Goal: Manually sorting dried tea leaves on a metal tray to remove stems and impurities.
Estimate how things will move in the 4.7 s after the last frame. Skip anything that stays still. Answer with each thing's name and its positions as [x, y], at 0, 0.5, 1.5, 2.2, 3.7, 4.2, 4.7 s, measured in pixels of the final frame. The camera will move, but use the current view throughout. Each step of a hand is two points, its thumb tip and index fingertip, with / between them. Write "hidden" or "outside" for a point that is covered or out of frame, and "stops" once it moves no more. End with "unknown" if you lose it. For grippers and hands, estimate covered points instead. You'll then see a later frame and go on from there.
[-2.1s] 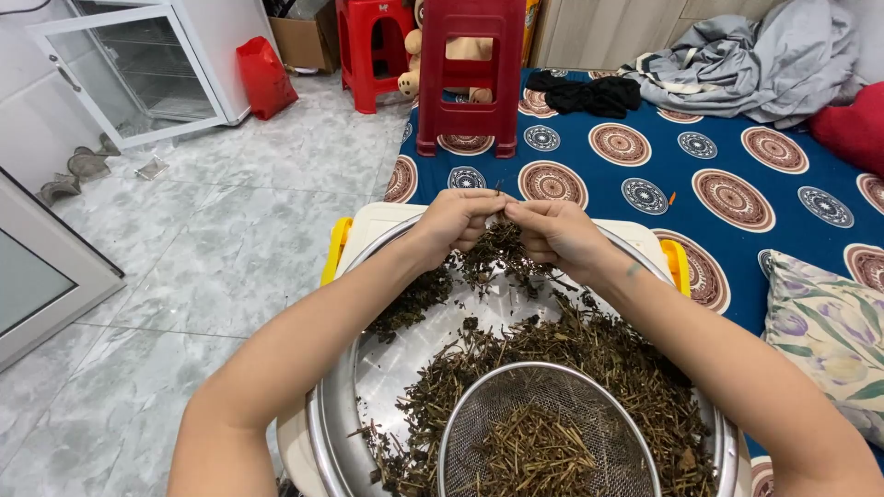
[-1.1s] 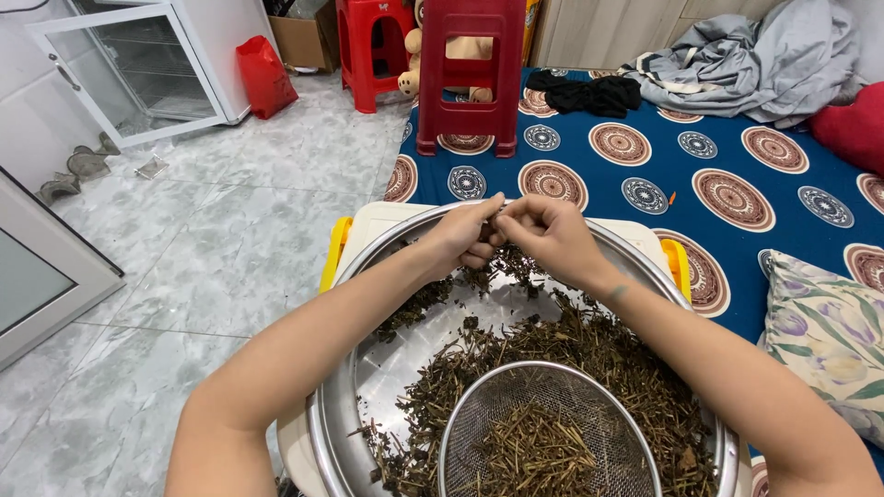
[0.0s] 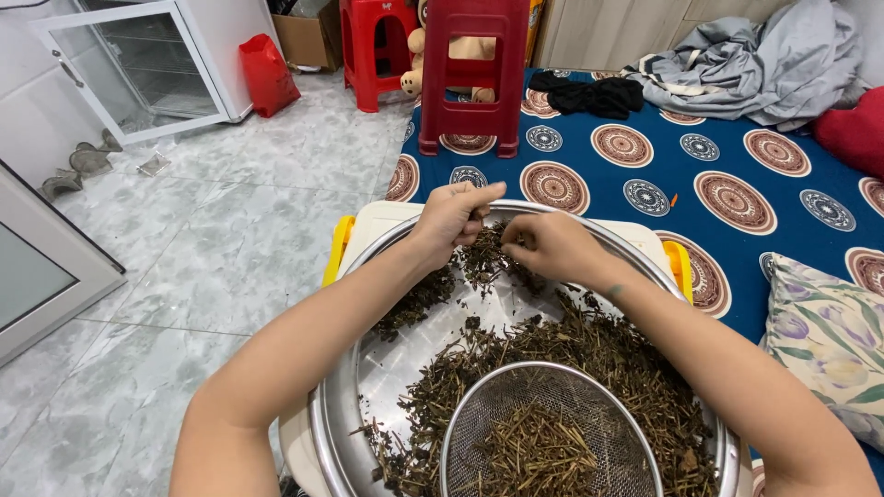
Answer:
left hand: [505, 185]/[476, 202] [501, 194]/[484, 203] [499, 197]/[496, 212] [481, 186]/[498, 205] [490, 242]/[480, 250] [492, 282]/[496, 282] [477, 216]/[480, 215]
right hand: [509, 251]/[502, 243] [507, 254]/[504, 246] [542, 192]/[541, 203] [495, 268]/[482, 262] [509, 266]/[523, 268] [518, 295]/[525, 290] [480, 297]/[475, 303]

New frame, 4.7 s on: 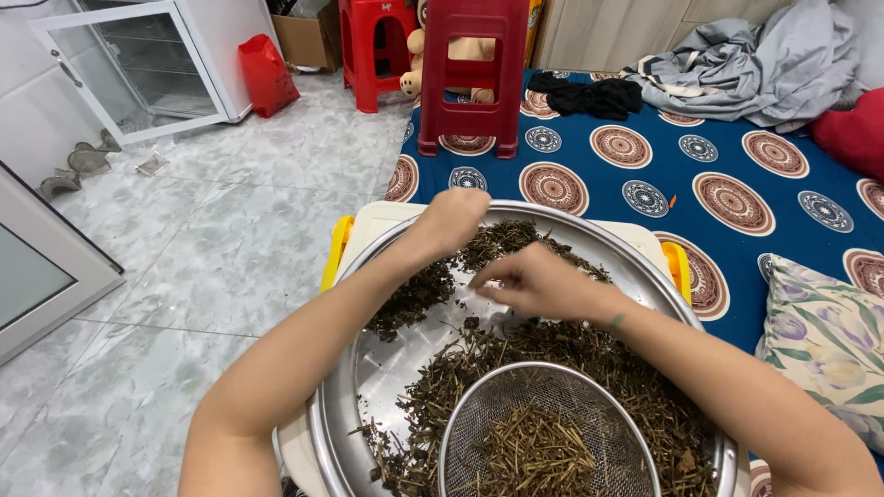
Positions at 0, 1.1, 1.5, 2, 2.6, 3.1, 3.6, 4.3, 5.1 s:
left hand: [477, 215]/[480, 214] [465, 202]/[477, 201] [463, 199]/[474, 200] [465, 206]/[479, 204] [488, 167]/[478, 203] [489, 207]/[479, 209] [488, 209]/[501, 220] [495, 249]/[497, 246] [503, 252]/[497, 245]
right hand: [480, 296]/[475, 302] [472, 314]/[470, 312] [454, 320]/[449, 320] [451, 325]/[461, 320] [559, 201]/[553, 206] [550, 183]/[544, 192] [515, 241]/[508, 237] [546, 187]/[549, 200] [543, 186]/[539, 198]

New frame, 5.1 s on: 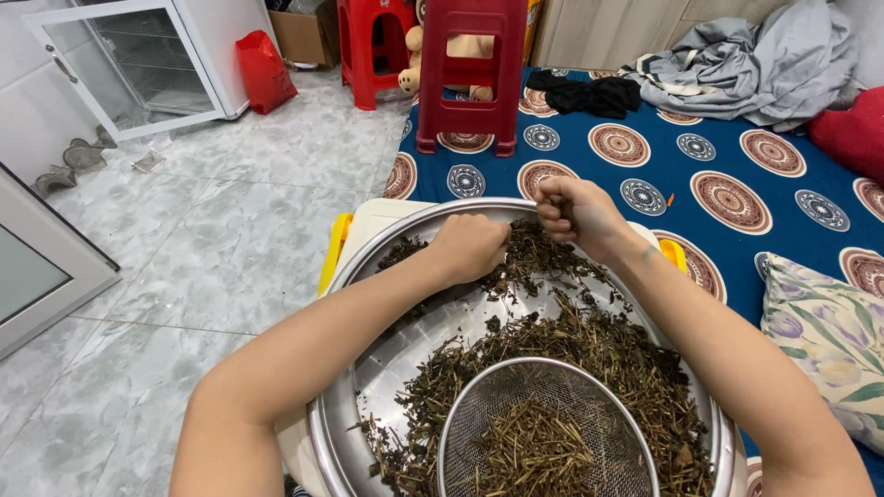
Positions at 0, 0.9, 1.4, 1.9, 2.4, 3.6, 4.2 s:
left hand: [502, 250]/[496, 243] [505, 200]/[513, 203] [498, 220]/[502, 218] [492, 253]/[490, 250] [498, 214]/[502, 220] [492, 241]/[485, 245] [497, 240]/[489, 245]
right hand: [542, 185]/[538, 197] [507, 210]/[499, 214] [541, 192]/[536, 203] [541, 186]/[535, 204] [509, 210]/[501, 204] [559, 189]/[559, 195] [538, 188]/[528, 193]

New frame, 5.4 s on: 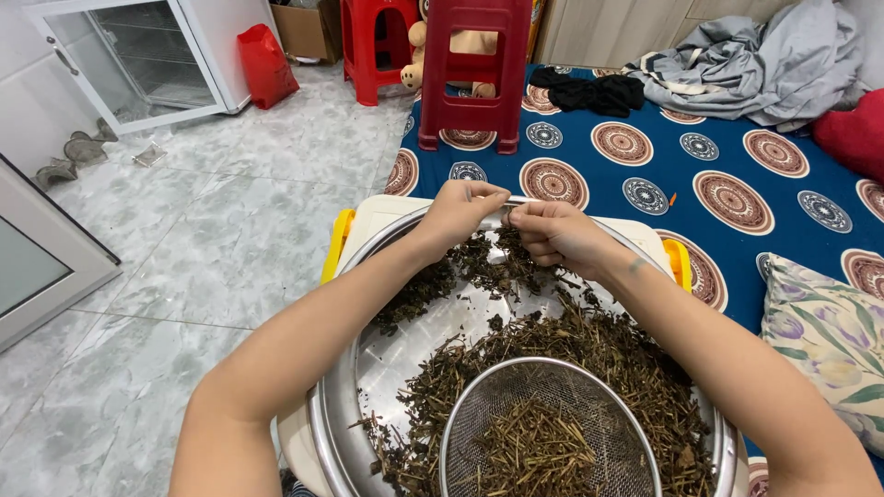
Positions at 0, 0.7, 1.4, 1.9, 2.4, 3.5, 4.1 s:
left hand: [504, 198]/[511, 197] [508, 204]/[515, 203] [528, 225]/[534, 216] [489, 259]/[478, 251] [484, 244]/[479, 238] [494, 229]/[500, 235] [487, 234]/[494, 228]
right hand: [511, 219]/[514, 225] [513, 217]/[509, 222] [518, 201]/[528, 220] [534, 197]/[516, 196] [512, 215]/[507, 216] [513, 221]/[506, 219] [548, 188]/[552, 198]

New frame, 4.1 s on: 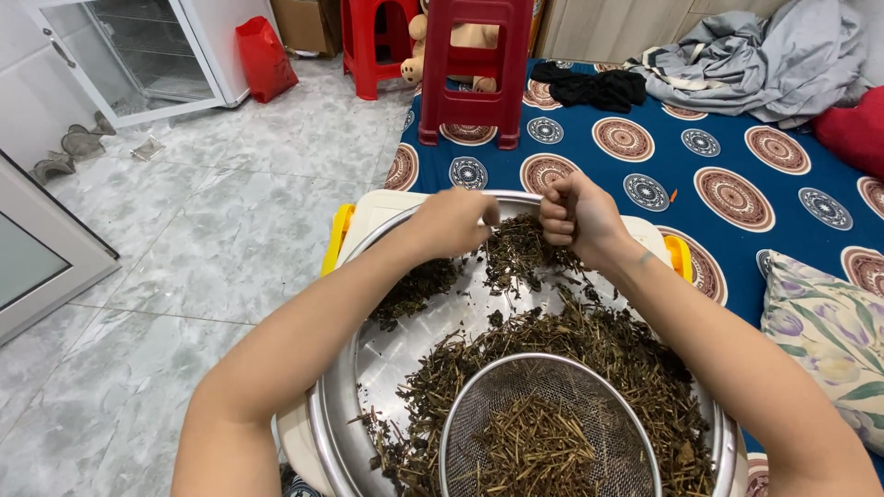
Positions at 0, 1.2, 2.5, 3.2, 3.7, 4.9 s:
left hand: [488, 230]/[495, 225] [502, 222]/[494, 224] [501, 220]/[510, 220] [496, 222]/[499, 225] [489, 239]/[491, 239] [497, 204]/[494, 215]
right hand: [550, 184]/[554, 194] [533, 199]/[524, 203] [514, 205]/[507, 209] [552, 182]/[552, 191] [558, 193]/[537, 181] [516, 223]/[509, 216]

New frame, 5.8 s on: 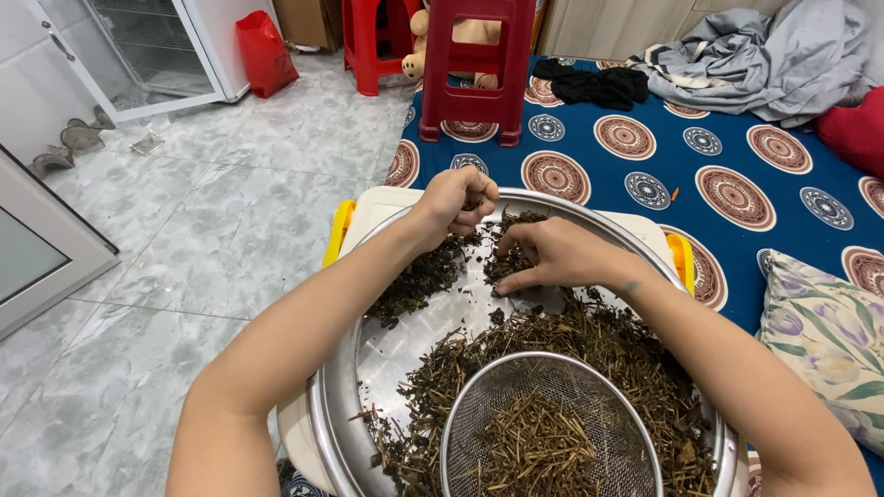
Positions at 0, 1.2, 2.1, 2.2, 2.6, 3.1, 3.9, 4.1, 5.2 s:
small heap of dried tea leaves and stems: [511, 254] [519, 252] [530, 249] stops
left hand: [484, 186]/[495, 193] [500, 235]/[495, 230] [515, 227]/[518, 213] [517, 221]/[523, 210] [511, 211]/[517, 208] [488, 189]/[486, 194] [520, 221]/[523, 219] [523, 219]/[522, 217] [484, 232]/[487, 233]
right hand: [500, 289]/[502, 256] [518, 237]/[512, 225] [522, 217]/[518, 220] [524, 213]/[518, 215] [524, 208]/[519, 212] [521, 207]/[524, 210] [521, 195]/[524, 205] [520, 194]/[523, 207] [550, 161]/[557, 186]

